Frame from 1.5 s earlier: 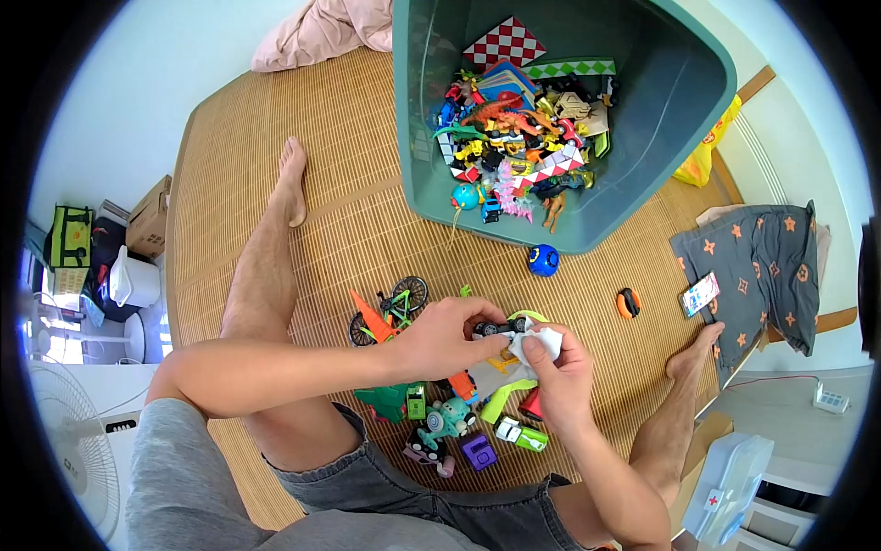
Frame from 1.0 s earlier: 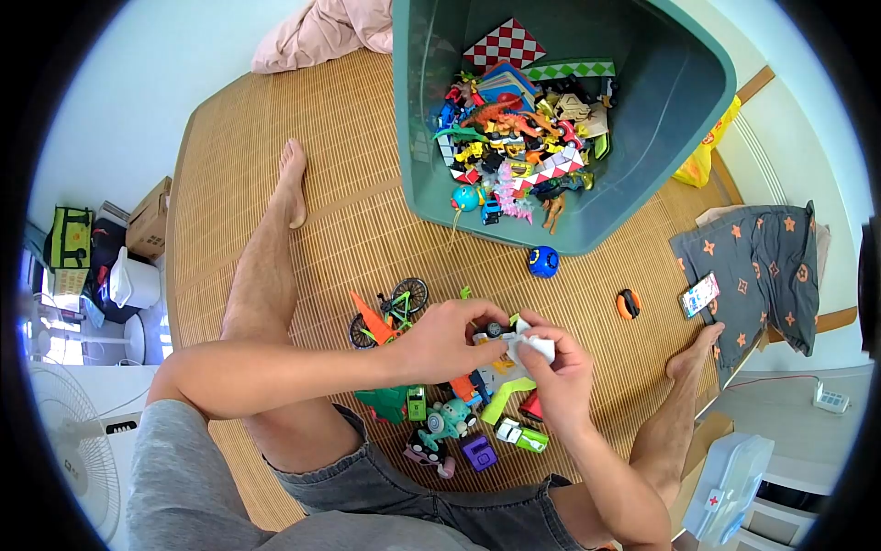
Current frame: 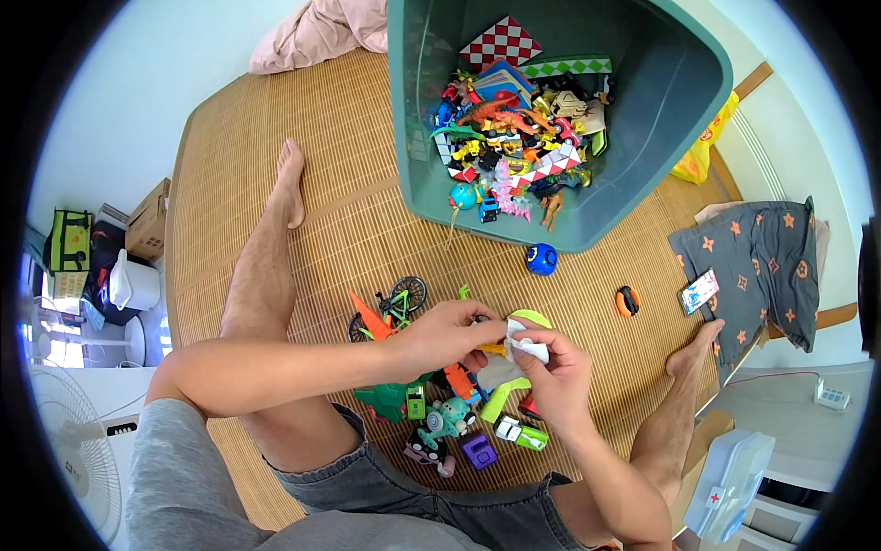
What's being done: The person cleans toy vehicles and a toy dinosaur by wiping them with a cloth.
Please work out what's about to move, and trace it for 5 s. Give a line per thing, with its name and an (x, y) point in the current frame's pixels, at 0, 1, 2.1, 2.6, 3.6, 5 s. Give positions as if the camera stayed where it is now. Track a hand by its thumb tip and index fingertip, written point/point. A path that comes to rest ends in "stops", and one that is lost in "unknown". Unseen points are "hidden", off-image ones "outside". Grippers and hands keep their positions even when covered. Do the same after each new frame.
white wiping cloth: (523, 347) (529, 356) (524, 352) (528, 351) (529, 345) (523, 368)
yellow and white toy truck: (491, 340) (503, 338) (499, 321) (499, 317) (498, 344) (465, 316)
left hand: (502, 324)/(498, 332) (503, 320)/(506, 327) (511, 322)/(504, 344) (497, 304)/(497, 322) (506, 341)/(504, 335) (482, 321)/(474, 310)
right hand: (514, 354)/(516, 337) (537, 335)/(534, 322) (519, 349)/(523, 332) (544, 329)/(541, 320) (522, 341)/(524, 325) (555, 326)/(543, 328)

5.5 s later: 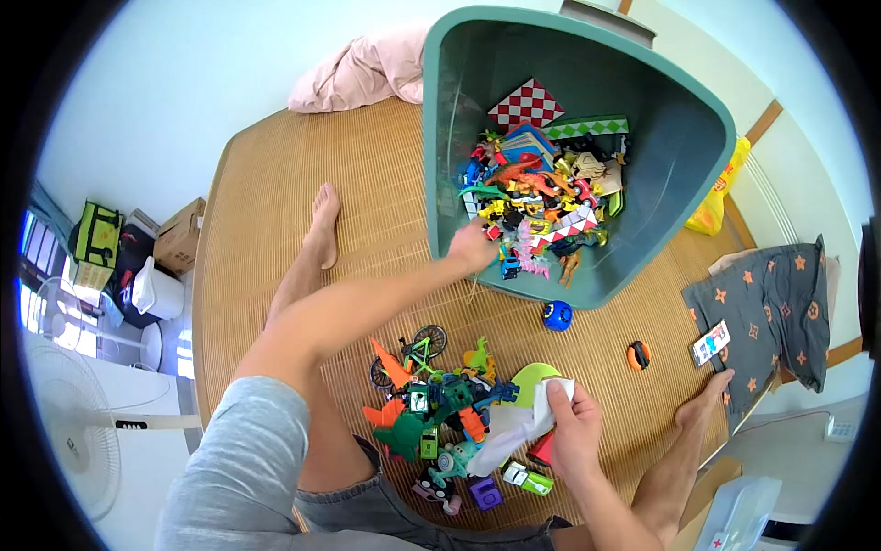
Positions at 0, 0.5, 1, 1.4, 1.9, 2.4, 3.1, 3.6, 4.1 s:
white wiping cloth: (526, 422) (528, 421) (562, 381) (552, 382) (555, 383) (529, 409) (535, 380) (541, 392) (551, 388)
orange-red toy dinosaur: (512, 171) (520, 164) (523, 188) (528, 391) (507, 380) (494, 392) (498, 394) (500, 393) (496, 399)
left hand: (495, 242)/(484, 224) (503, 175)/(509, 159) (522, 211)/(508, 184) (524, 421)/(540, 373) (513, 412)/(514, 385) (511, 425)/(512, 398) (514, 429)/(512, 398) (515, 428)/(512, 392) (510, 377)/(520, 398)
right hand: (555, 383)/(542, 385) (553, 386)/(543, 387) (591, 357)/(582, 359) (554, 389)/(557, 372) (569, 372)/(570, 367) (527, 397)/(528, 387) (530, 404)/(536, 386) (532, 395)/(540, 379) (545, 387)/(548, 376)

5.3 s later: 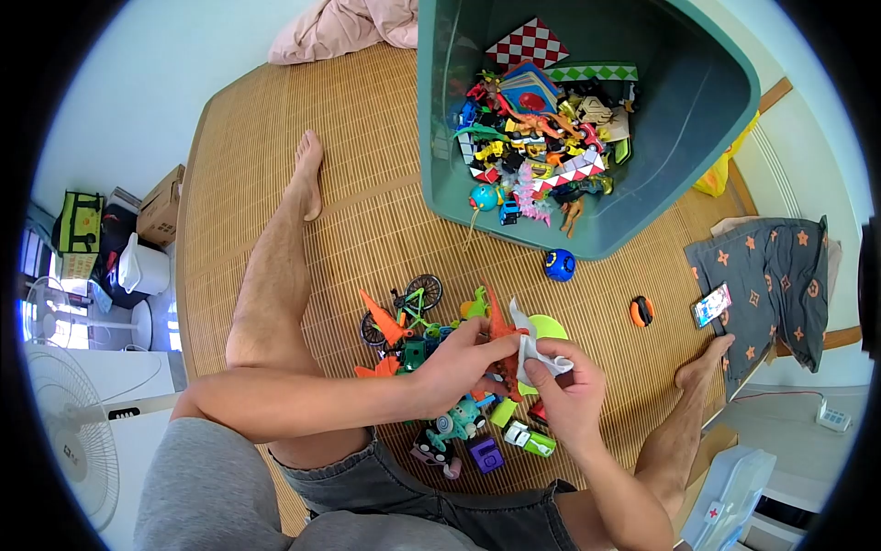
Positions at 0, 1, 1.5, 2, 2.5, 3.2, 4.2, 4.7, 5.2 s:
white wiping cloth: (535, 353) (543, 356) (566, 343) (560, 354) (549, 354) (552, 351) (541, 365) (565, 348) (560, 354)
orange-red toy dinosaur: (502, 346) (506, 335) (509, 348) (511, 348) (512, 360) (505, 361) stops
left hand: (517, 333)/(514, 337) (519, 332)/(525, 328) (522, 334)/(527, 327) (525, 355)/(528, 335) (525, 369)/(525, 345) (509, 346)/(528, 351) (514, 332)/(525, 350) (510, 327)/(525, 341) (518, 333)/(522, 354)
right hand: (528, 368)/(535, 348) (536, 359)/(539, 342) (565, 345)/(568, 332) (559, 353)/(563, 340) (542, 359)/(547, 340) (550, 357)/(552, 339) (538, 374)/(540, 348) (571, 340)/(570, 331) (556, 349)/(561, 335)

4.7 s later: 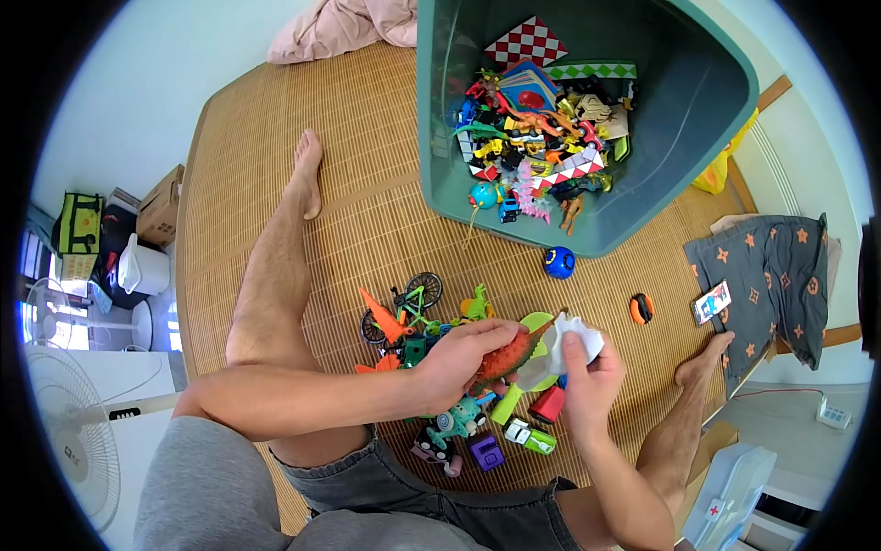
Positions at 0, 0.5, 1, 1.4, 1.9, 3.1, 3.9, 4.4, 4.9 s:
white wiping cloth: (566, 344) (560, 350) (557, 349) (568, 342) (546, 362) (559, 351) (555, 354) (578, 339) (563, 348)
left hand: (510, 324)/(525, 338) (518, 329)/(523, 350) (531, 357)/(533, 339) (530, 352)/(533, 336) (522, 335)/(535, 333) (534, 366)/(535, 339) (528, 356)/(531, 365) (531, 356)/(531, 366) (536, 361)/(531, 366)
right hand: (571, 336)/(570, 328) (556, 346)/(561, 332) (553, 349)/(558, 334) (564, 339)/(569, 328) (541, 363)/(546, 343) (553, 349)/(560, 335) (548, 359)/(556, 340) (571, 338)/(577, 328) (556, 346)/(560, 335)

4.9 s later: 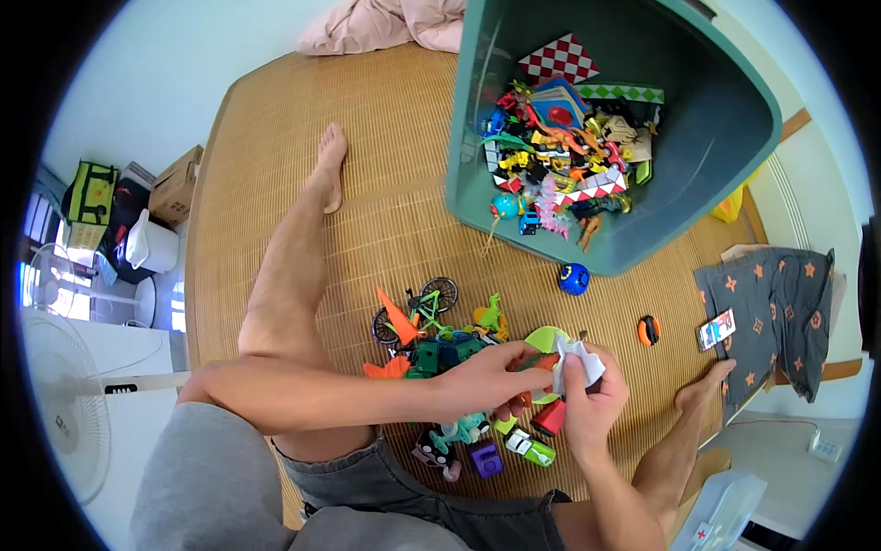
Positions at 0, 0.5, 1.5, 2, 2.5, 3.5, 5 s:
white wiping cloth: (577, 364) (582, 354) (577, 362) (569, 365) (583, 348) (560, 336) (598, 335)
orange-red toy dinosaur: (527, 377) (524, 377) (528, 376) (525, 375) (525, 367) (531, 358) (551, 364)
left hand: (552, 374)/(544, 378) (550, 370)/(546, 381) (542, 359)/(546, 361) (527, 347)/(542, 357) (532, 345)/(541, 357) (552, 371)/(540, 337) (555, 373)/(559, 360)
right hand: (571, 361)/(575, 350) (577, 352)/(578, 345) (572, 358)/(577, 347) (563, 361)/(571, 349) (574, 354)/(586, 338) (569, 359)/(570, 336) (597, 347)/(607, 334)

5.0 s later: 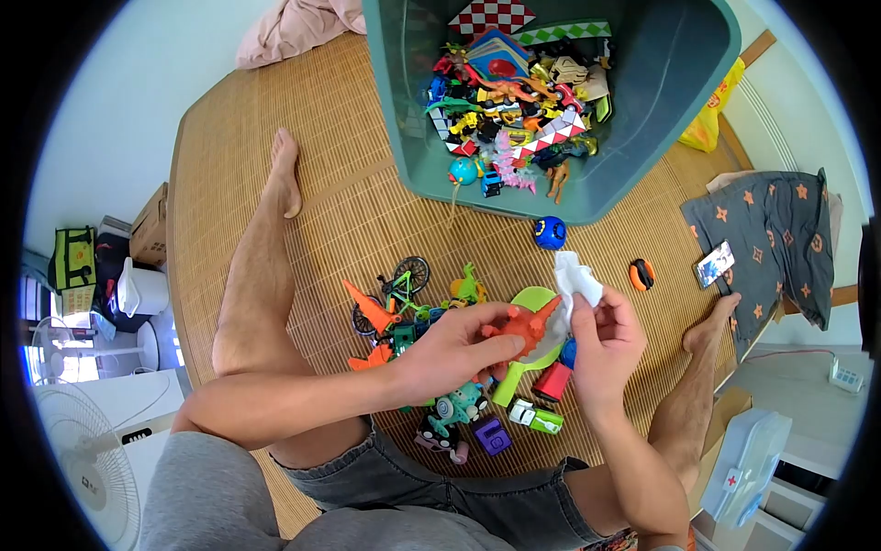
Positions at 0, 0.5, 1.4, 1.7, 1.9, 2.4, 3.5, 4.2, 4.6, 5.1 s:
white wiping cloth: (571, 289) (556, 295) (547, 300) (565, 293) (544, 298) (545, 294) (550, 289) (550, 284) (544, 294) (537, 292)
orange-red toy dinosaur: (520, 331) (515, 329) (515, 333) (514, 326) (508, 325) (513, 320) (510, 318) (514, 326) (501, 323) (492, 322)
left hand: (524, 339)/(532, 324) (527, 342)/(529, 328) (528, 347)/(535, 336) (523, 343)/(530, 327) (517, 327)/(521, 312) (527, 344)/(522, 310) (509, 347)/(518, 298) (519, 354)/(523, 297) (523, 350)/(511, 286) (519, 329)/(516, 287)
right hand: (573, 303)/(581, 286) (559, 311)/(569, 289) (557, 316)/(567, 295) (567, 307)/(577, 288) (556, 316)/(567, 293) (553, 311)/(561, 288) (555, 307)/(569, 283) (555, 313)/(569, 297) (549, 311)/(569, 300) (543, 316)/(555, 295)

